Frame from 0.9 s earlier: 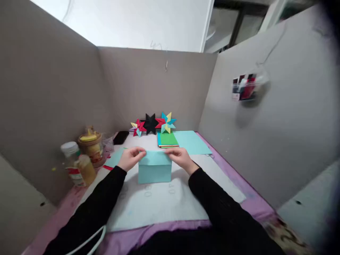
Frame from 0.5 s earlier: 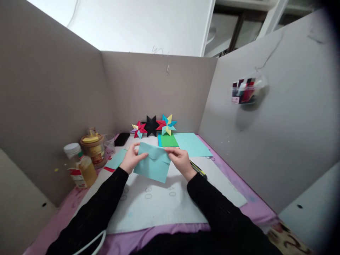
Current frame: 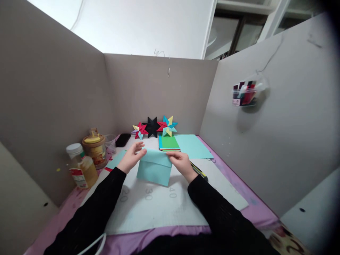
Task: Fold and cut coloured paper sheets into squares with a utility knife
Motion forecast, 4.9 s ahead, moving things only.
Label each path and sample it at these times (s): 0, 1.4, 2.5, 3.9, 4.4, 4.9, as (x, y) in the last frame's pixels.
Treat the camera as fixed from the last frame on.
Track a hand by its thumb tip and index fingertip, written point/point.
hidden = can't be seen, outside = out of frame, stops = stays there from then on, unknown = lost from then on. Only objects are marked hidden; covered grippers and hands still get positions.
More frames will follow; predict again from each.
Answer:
stack of light blue paper sheets: (155, 167) (159, 165) (153, 158) (156, 161) (159, 154) (162, 150)
left hand: (146, 149)/(145, 143) (138, 149)/(140, 150) (148, 157)/(150, 158) (153, 171)/(154, 165) (152, 164)/(151, 164) (148, 157)/(146, 148)
right hand: (170, 156)/(166, 154) (172, 158)/(164, 156) (158, 159)/(154, 153) (163, 168)/(161, 162) (168, 155)/(166, 153) (173, 152)/(174, 150)

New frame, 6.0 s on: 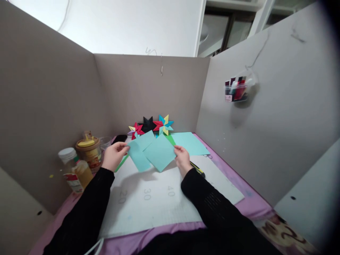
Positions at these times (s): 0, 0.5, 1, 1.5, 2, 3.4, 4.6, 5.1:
stack of light blue paper sheets: (149, 152) (149, 150) (153, 153) (152, 162) (152, 158) (153, 157) (153, 148) (154, 156)
left hand: (130, 147)/(129, 146) (128, 150)/(127, 148) (143, 155)/(138, 157) (148, 169)/(148, 163) (150, 167)/(149, 164) (145, 170)/(146, 167) (152, 160)/(150, 164) (152, 163)/(149, 167)
right hand: (175, 148)/(175, 147) (183, 146)/(182, 144) (171, 148)/(166, 146) (160, 163)/(159, 157) (159, 162)/(159, 158) (160, 161)/(160, 154) (154, 158)/(157, 162) (166, 151)/(169, 154)

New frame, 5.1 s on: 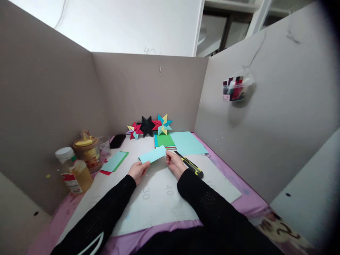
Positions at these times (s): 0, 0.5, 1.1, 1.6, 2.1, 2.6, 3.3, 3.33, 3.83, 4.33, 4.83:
stack of light blue paper sheets: (152, 155) (152, 148) (150, 157) (150, 156) (148, 152) (145, 147) (143, 147) (143, 147) (142, 147) (143, 155) (144, 162)
yellow and black utility knife: (190, 165) (190, 165) (190, 165) (190, 165) (190, 165) (190, 165) (190, 165) (190, 165) (190, 165) (178, 160) (171, 162)
left hand: (151, 162)/(148, 166) (147, 162)/(144, 167) (146, 165)/(146, 158) (145, 161)/(146, 158) (147, 160)/(146, 157) (148, 158)/(146, 155) (146, 157)/(145, 154) (146, 156)/(145, 154) (144, 156)/(142, 153) unknown
right hand: (165, 151)/(168, 153) (162, 156)/(164, 155) (158, 163)/(157, 157) (158, 160)/(158, 155) (160, 156)/(158, 151) (156, 155)/(161, 158) (152, 158)/(156, 163) (151, 159)/(155, 164) (154, 164)/(156, 167) (181, 166)/(180, 160) (173, 166)/(168, 160)

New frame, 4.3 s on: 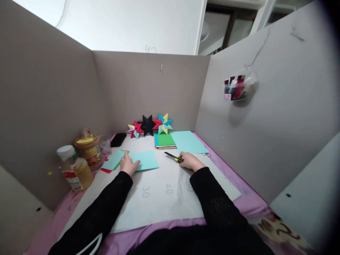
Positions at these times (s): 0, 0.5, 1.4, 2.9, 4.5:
stack of light blue paper sheets: (143, 153) (144, 160) hidden (146, 161) (148, 162)
yellow and black utility knife: (178, 159) (170, 161) (171, 166) (159, 172) (185, 162)
right hand: (181, 165)/(180, 159) (173, 165)/(168, 159) (176, 170)/(171, 167) (163, 176)/(161, 173) (164, 154)/(166, 153)

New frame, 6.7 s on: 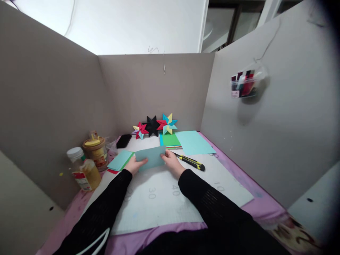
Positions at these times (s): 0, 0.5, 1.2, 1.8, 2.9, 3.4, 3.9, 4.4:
light blue paper square: hidden hidden hidden (179, 137) (182, 134) (182, 135) (181, 135) (165, 154)
right hand: (161, 155)/(159, 152) (163, 153)/(164, 141) (162, 157)/(158, 148) (193, 137)/(193, 138) (198, 135)/(199, 134) (198, 135)/(198, 133) (197, 135)/(197, 134) (172, 147)/(170, 144)

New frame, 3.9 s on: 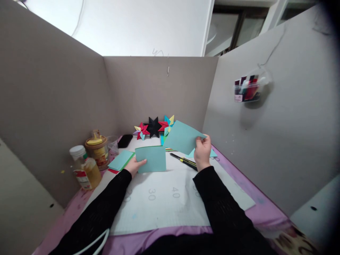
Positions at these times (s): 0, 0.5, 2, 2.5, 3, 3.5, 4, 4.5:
stack of light blue paper sheets: (151, 159) (151, 159) (151, 161) (155, 157) (157, 157) (155, 158) (154, 157) (154, 152)
light blue paper square: (183, 137) (166, 155) hidden hidden hidden hidden hidden hidden
left hand: (147, 160)/(148, 156) (148, 161)/(149, 157) (149, 161)/(149, 156) (148, 162)/(147, 163) (148, 162)/(142, 166) (148, 163)/(149, 161) (147, 162)/(148, 159) (148, 163)/(145, 163)
right hand: (199, 137)/(200, 137) (173, 148)/(171, 146) (159, 158)/(158, 154) (162, 159)/(161, 158) (164, 157)/(164, 157) (164, 157)/(162, 153) (164, 160)/(163, 158) (165, 159)/(168, 162)

